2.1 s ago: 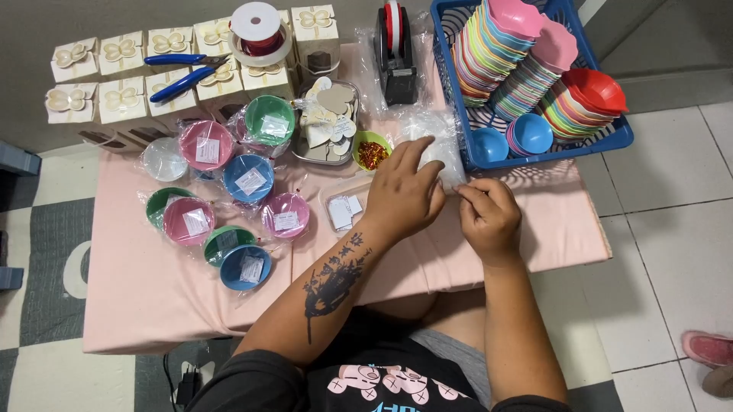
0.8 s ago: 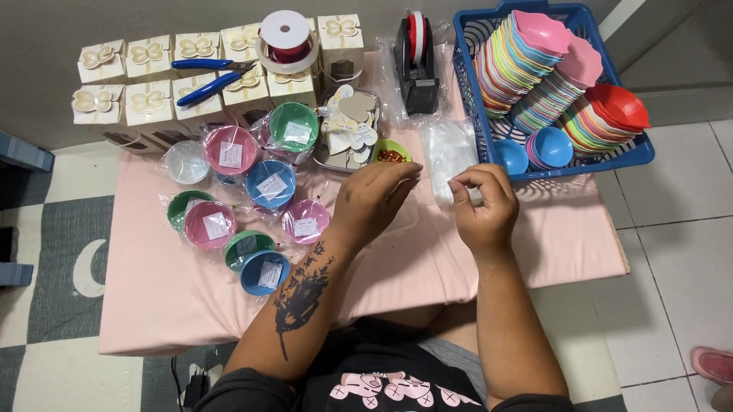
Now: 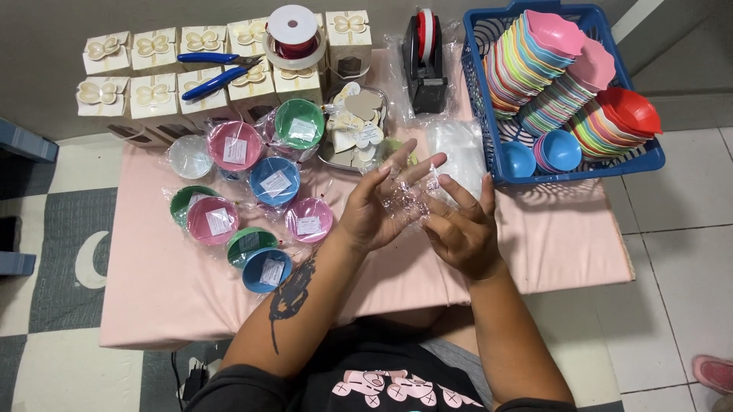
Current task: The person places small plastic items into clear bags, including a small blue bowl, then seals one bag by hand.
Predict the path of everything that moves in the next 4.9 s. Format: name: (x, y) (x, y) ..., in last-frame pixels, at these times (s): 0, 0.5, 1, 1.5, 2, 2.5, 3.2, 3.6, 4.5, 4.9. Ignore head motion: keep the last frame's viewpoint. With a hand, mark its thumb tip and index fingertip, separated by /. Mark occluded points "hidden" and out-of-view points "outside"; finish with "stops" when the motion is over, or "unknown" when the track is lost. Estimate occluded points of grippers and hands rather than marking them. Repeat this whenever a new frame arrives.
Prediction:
small blue plastic bowl: (515, 159) (515, 159) (515, 159) (514, 156) (500, 137) (416, 184) (376, 163) (393, 162) (380, 163) (376, 158)
clear plastic bag: (410, 195) (400, 181) (385, 166) (384, 164) (367, 155) (343, 156) (368, 155) (383, 159) (376, 161) (376, 156)
left hand: (387, 166)/(417, 140) (411, 188)/(409, 138) (399, 172)/(395, 134) (402, 175)/(398, 137) (382, 160)/(377, 127) (368, 157)/(339, 122) (371, 162)/(325, 126) (407, 184)/(349, 122) (399, 180)/(333, 118) (386, 168)/(331, 116)
right hand: (416, 223)/(424, 219) (401, 248)/(402, 194) (519, 138)/(512, 123) (519, 140)/(511, 128) (524, 121)/(531, 124) (439, 175)/(444, 180) (413, 157)/(401, 163) (415, 154)/(411, 161) (413, 159)/(413, 158) (422, 153)/(420, 156)

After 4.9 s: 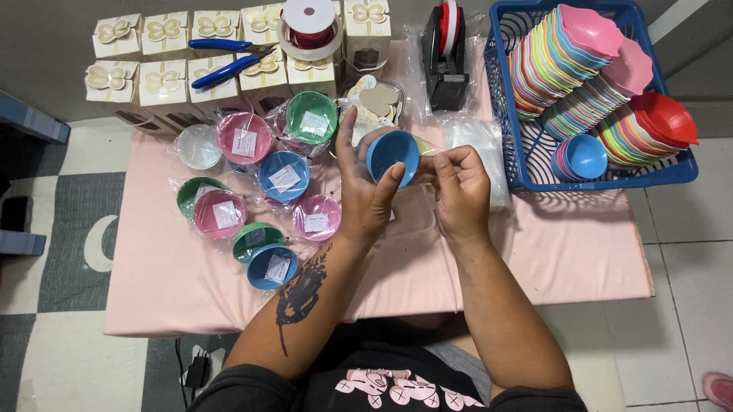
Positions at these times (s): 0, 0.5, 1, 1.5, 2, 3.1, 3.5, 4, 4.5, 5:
small blue plastic bowl: (393, 158) (394, 158) (377, 157) (402, 151) (397, 152) (405, 160) (408, 154) (402, 150) (395, 161) (331, 138)
clear plastic bag: (393, 156) (395, 156) (382, 157) (400, 149) (399, 151) (406, 157) (410, 155) (411, 153) (409, 160) (349, 143)
left hand: (403, 170)/(347, 111) (397, 162)/(354, 113) (382, 159)/(334, 109) (375, 144)/(373, 119) (388, 147)/(378, 121) (384, 137)/(387, 125) (365, 130)/(371, 126) (376, 139)/(380, 128) (419, 203)/(383, 107) (360, 157)/(317, 101)
right hand: (440, 155)/(438, 157) (442, 158)/(450, 162) (417, 171)/(443, 126) (428, 159)/(425, 153) (427, 163)/(471, 149) (430, 162)/(483, 124) (439, 160)/(479, 129) (438, 162)/(471, 132) (433, 167)/(449, 137) (446, 160)/(454, 143)

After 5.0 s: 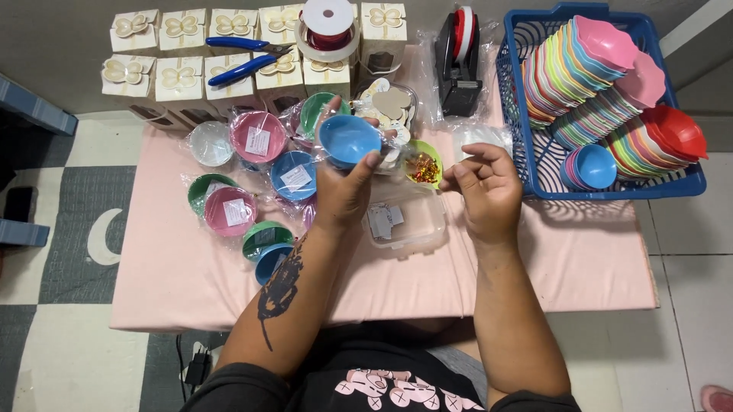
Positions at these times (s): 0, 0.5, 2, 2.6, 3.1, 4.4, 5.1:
small blue plastic bowl: (349, 140) (341, 148) (348, 143) (374, 151) (381, 155) (395, 162) (399, 164)
clear plastic bag: (366, 145) (357, 151) (367, 153) (387, 161) (400, 165) (407, 170) (408, 172)
small white paper label: hidden hidden (427, 169) (414, 173) (419, 171) (410, 169) (410, 170)
left hand: (378, 159)/(335, 102) (373, 157)/(318, 111) (338, 144)/(355, 114) (389, 161)/(371, 125) (396, 161)/(384, 133) (417, 170)/(404, 145) (413, 185)/(408, 138)
right hand: (460, 165)/(469, 148) (402, 219)/(405, 211) (439, 171)/(438, 173) (429, 173)/(427, 174) (433, 175)/(432, 173) (424, 175)/(414, 167) (411, 194)/(414, 178)

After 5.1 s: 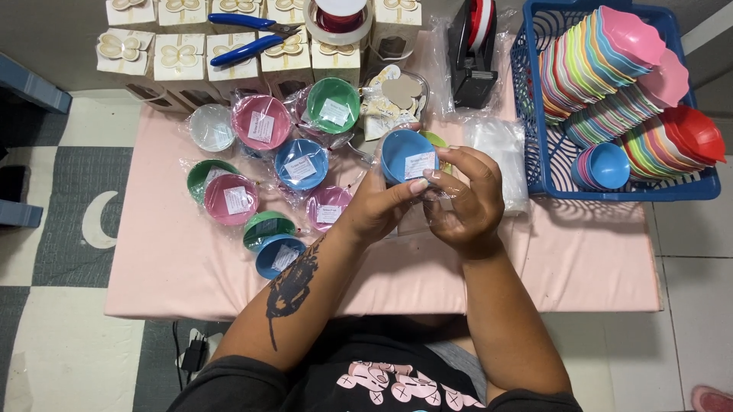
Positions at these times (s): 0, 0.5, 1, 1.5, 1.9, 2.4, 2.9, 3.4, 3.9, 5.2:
small blue plastic bowl: (408, 157) (409, 157) (414, 159) (405, 146) (407, 149) (410, 159) (413, 170) (418, 179) (390, 155) (412, 179)
clear plastic bag: (417, 166) (416, 166) (420, 168) (416, 154) (418, 153) (421, 161) (427, 169) (432, 175) (398, 159) (426, 175)
small white paper label: (420, 165) (404, 160) (400, 161) (398, 148) (403, 148) (410, 162) (411, 177) (416, 186) hidden (407, 182)
left hand: (422, 180)/(417, 130) (429, 188)/(416, 123) (401, 158)/(413, 122) (398, 164)/(392, 120) (400, 160)/(380, 128) (395, 146)/(398, 130) (440, 193)/(425, 136) (438, 196)/(424, 153) (390, 146)/(391, 131) (439, 203)/(427, 152)
right hand: (420, 190)/(425, 173) (413, 181)/(414, 165) (409, 179)/(409, 170) (427, 167)/(416, 153) (436, 174)/(447, 151) (459, 161)/(460, 162) (463, 154)/(463, 166) (484, 160)/(470, 169) (430, 194)/(424, 168) (451, 178)/(481, 138)

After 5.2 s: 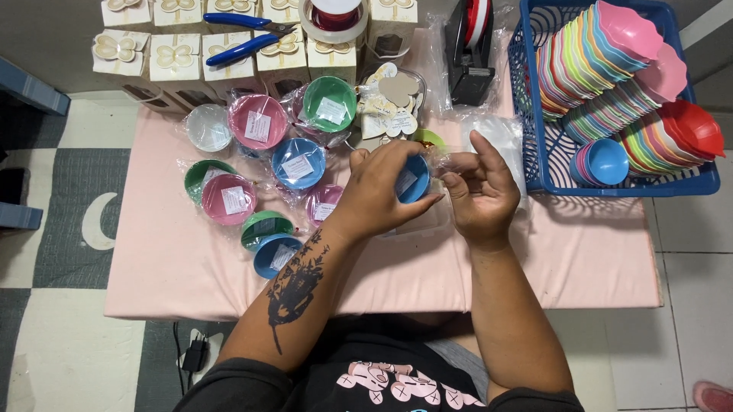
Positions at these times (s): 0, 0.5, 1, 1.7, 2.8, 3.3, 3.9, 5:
small blue plastic bowl: (410, 177) (399, 165) (409, 173) (407, 180) (402, 187) (404, 185) stops
clear plastic bag: (424, 173) (411, 163) (420, 171) (422, 175) (416, 178) (417, 177) (423, 177) (414, 178)
left hand: (437, 201)/(425, 150) (428, 180)/(412, 144) (440, 209)/(420, 147) (424, 193)/(434, 154) (425, 186)/(426, 110) (427, 185)/(438, 159) (424, 187)/(428, 162) (419, 180)/(418, 161)
right hand: (449, 176)/(479, 135) (476, 172)/(490, 138) (437, 172)/(435, 168) (431, 178)/(438, 175) (430, 179)/(436, 154) (434, 173)/(434, 166) (431, 171)/(437, 154) (425, 171)/(429, 163)

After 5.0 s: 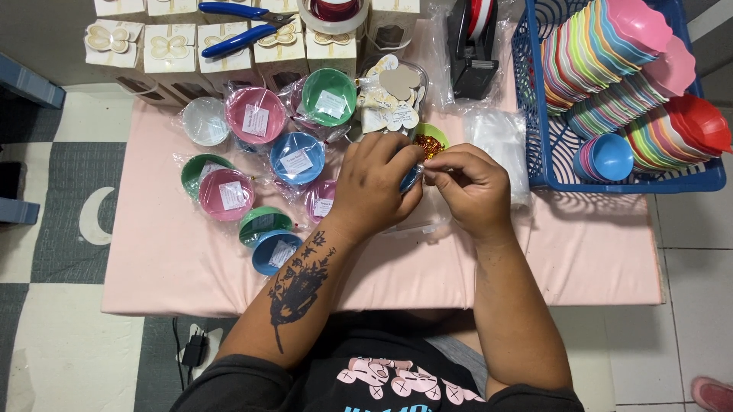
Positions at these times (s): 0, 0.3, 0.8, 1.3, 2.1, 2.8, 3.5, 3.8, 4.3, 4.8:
small blue plastic bowl: (408, 177) (410, 177) (405, 179) (402, 180) (404, 175) (410, 172) (408, 173) (406, 175) (407, 178) (411, 148)
clear plastic bag: (416, 174) (418, 174) (415, 174) (410, 178) (412, 173) (417, 170) (414, 172) (414, 173) (413, 176) (417, 157)
left hand: (421, 176)/(420, 156) (426, 181)/(425, 154) (421, 178)/(421, 160) (424, 183)/(422, 167) (425, 192)/(416, 155) (417, 174)/(419, 156) (423, 178)/(417, 163) (416, 176)/(430, 155) (430, 188)/(429, 151) (419, 166)/(418, 165)
right hand: (427, 167)/(431, 159) (433, 163)/(435, 158) (433, 167)/(434, 156) (423, 173)/(418, 170) (425, 175)/(425, 170) stops

